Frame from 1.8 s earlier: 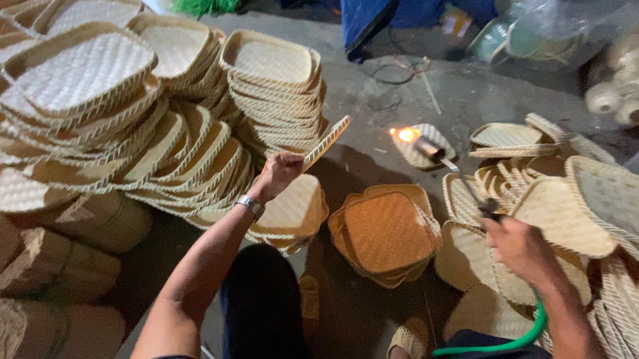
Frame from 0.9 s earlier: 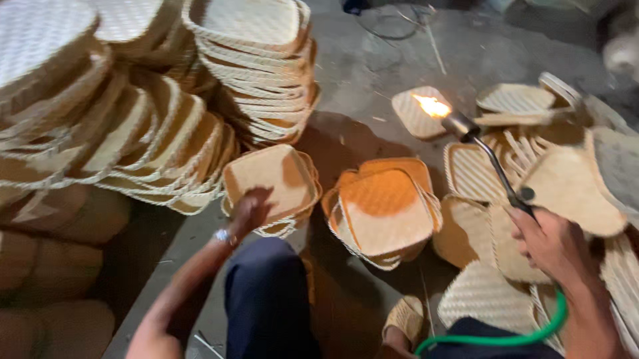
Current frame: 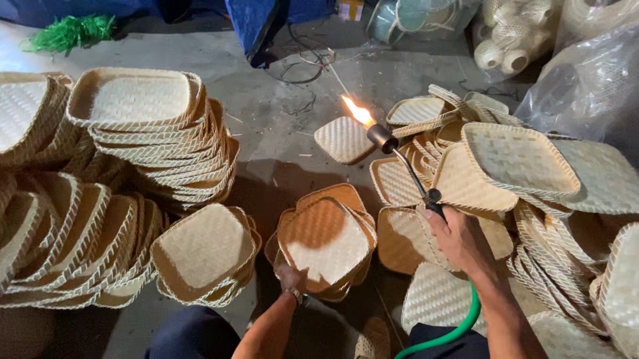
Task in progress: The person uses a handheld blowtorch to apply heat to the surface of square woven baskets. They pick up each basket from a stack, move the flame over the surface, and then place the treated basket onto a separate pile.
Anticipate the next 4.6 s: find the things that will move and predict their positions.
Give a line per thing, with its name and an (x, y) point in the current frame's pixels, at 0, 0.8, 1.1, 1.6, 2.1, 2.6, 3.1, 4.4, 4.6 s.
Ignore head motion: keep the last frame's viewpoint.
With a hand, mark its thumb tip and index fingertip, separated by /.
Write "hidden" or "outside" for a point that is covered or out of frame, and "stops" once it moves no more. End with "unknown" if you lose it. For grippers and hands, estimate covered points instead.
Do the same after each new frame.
blowtorch with green hose: (414, 177) (410, 182) (388, 188) (351, 201) (365, 188) (369, 185) (373, 176) (411, 147) (429, 145)
square woven basket: (323, 240) (320, 222) (276, 144) (239, 124) (251, 141) (267, 160) (281, 179) (322, 170) (342, 191)
left hand: (311, 265)/(292, 266) (314, 250)/(310, 248) (270, 182)/(272, 183) (228, 176)/(230, 172) (230, 184)/(233, 180) (232, 191)/(238, 188) (245, 197)/(246, 199) (297, 219)/(301, 217) (292, 215)/(298, 209)
right hand: (426, 213)/(436, 228) (425, 217)/(430, 225) (405, 227)/(419, 236) (369, 237)/(387, 242) (382, 224)/(384, 217) (382, 216)/(392, 230) (385, 208)/(393, 221) (387, 187)/(396, 192) (403, 185)/(412, 190)

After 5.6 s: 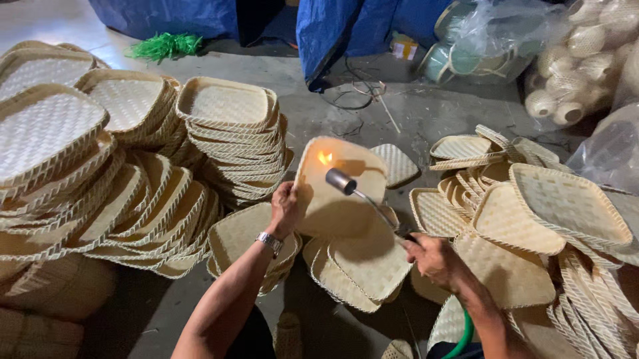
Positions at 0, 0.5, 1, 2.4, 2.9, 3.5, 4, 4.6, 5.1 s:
blowtorch with green hose: (379, 212) (378, 230) (388, 224) (390, 199) (439, 193) (443, 200) (405, 203) (367, 213) (374, 230)
square woven basket: (339, 187) (300, 159) (306, 163) (330, 195) (322, 233) (326, 213) (321, 195) (317, 180) (295, 157)
left hand: (295, 187)/(299, 187) (256, 169)/(258, 164) (259, 171)/(261, 170) (285, 187)/(288, 170) (309, 210)/(302, 202) (311, 204)/(312, 202) (291, 183)/(296, 191) (280, 176)/(284, 187) (254, 163)/(263, 161)
right hand: (407, 244)/(402, 239) (402, 256)/(407, 259) (413, 251)/(420, 261) (406, 227)/(395, 230) (452, 225)/(454, 249) (456, 230)/(458, 253) (422, 231)/(427, 255) (388, 240)/(383, 245) (401, 254)/(386, 249)

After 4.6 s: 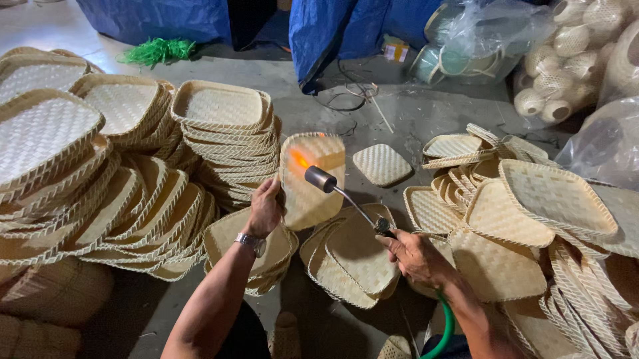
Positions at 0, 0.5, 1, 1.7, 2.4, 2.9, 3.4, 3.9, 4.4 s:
blowtorch with green hose: (362, 212) (369, 229) (387, 170) (404, 192) (370, 177) (350, 226) (395, 207) (420, 201) (434, 200)
square woven basket: (312, 181) (290, 158) (295, 172) (280, 150) (293, 164) (284, 154) (291, 175) (263, 230) (248, 234)
left hand: (275, 178)/(280, 188) (249, 165)/(257, 163) (244, 174)/(254, 174) (224, 166)/(241, 159) (244, 172)/(255, 166) (240, 165)/(252, 162) (261, 173)/(267, 173) (286, 252)/(286, 251) (249, 270)/(223, 262)
right hand: (383, 238)/(379, 244) (397, 252)/(382, 248) (410, 193)/(404, 200) (433, 220)/(442, 244) (397, 203)/(402, 225) (379, 247)/(376, 251) (419, 235)/(416, 243) (441, 231)/(447, 251) (451, 229)/(456, 248)

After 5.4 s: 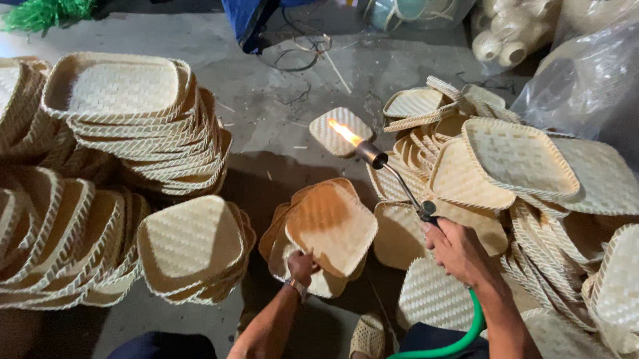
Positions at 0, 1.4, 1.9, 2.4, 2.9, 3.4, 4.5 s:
blowtorch with green hose: (407, 189) (380, 192) (384, 204) (357, 232) (349, 197) (395, 170) (396, 171)
square woven basket: (332, 228) (290, 207) (270, 183) (260, 170) (281, 190) (292, 195) (320, 306)
left hand: (314, 245)/(314, 248) (262, 210)/(264, 214) (249, 199)/(251, 197) (248, 196)/(251, 195) (268, 214)/(270, 217) (304, 230)/(308, 227) (267, 221)/(277, 216)
right hand: (424, 227)/(432, 247) (395, 223)/(407, 236) (404, 235)/(414, 249) (382, 265)/(374, 259) (368, 232)/(372, 232) (371, 216)/(385, 225) (398, 218)/(406, 221)

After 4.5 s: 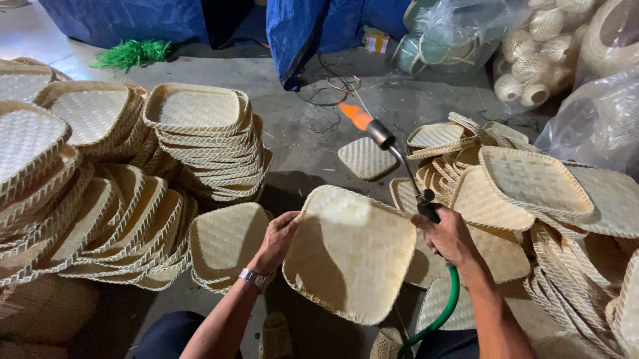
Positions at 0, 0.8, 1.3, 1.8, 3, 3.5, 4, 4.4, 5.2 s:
blowtorch with green hose: (412, 178) (349, 235) (365, 219) (367, 201) hidden hidden hidden (346, 188) (383, 187)
square woven basket: (349, 253) (272, 175) (271, 176) (275, 187) (305, 224) (289, 191) (287, 190) (285, 181) (276, 172)
left hand: (300, 219)/(308, 216) (228, 183)/(231, 179) (221, 183)/(225, 181) (227, 189)/(231, 188) (297, 220)/(293, 204) (310, 203)/(306, 197) (252, 178)/(261, 185) (250, 182)/(257, 178) (224, 176)/(232, 171)
right hand: (414, 218)/(421, 224) (375, 265)/(380, 260) (384, 250)/(403, 255) (382, 229)/(394, 230) unknown

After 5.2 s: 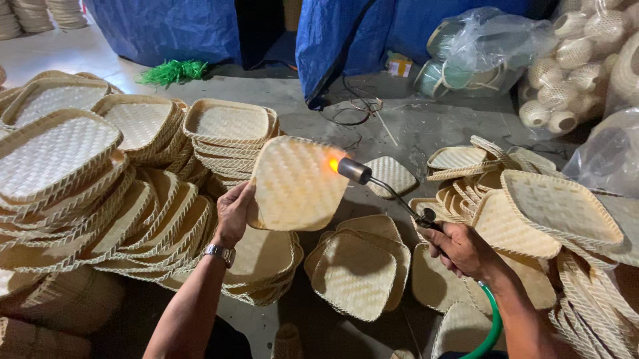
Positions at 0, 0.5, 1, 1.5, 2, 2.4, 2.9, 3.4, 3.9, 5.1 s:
blowtorch with green hose: (401, 201) (396, 226) (388, 206) (384, 216) (361, 195) (358, 220) (378, 229) (397, 193) (360, 241) (356, 248)
square woven basket: (298, 183) (285, 168) (294, 172) (299, 179) (315, 188) (305, 176) (291, 169) (310, 186) (300, 180) (277, 184)
left hand: (250, 186)/(257, 182) (233, 182)/(242, 188) (242, 182)/(251, 191) (250, 184)/(262, 188) (279, 194)/(289, 193) (271, 187)/(282, 179) (254, 187)/(264, 176) (265, 194)/(277, 186) (266, 187)/(277, 180) (261, 196)/(265, 185)
right hand: (429, 230)/(437, 252) (422, 250)/(439, 271) (413, 236)/(416, 251) (413, 240)/(411, 247) (391, 224)/(391, 222) (388, 251)/(388, 247) (406, 262)/(402, 259) (417, 222)/(423, 235) (396, 269)/(395, 264) (387, 274)/(387, 275)

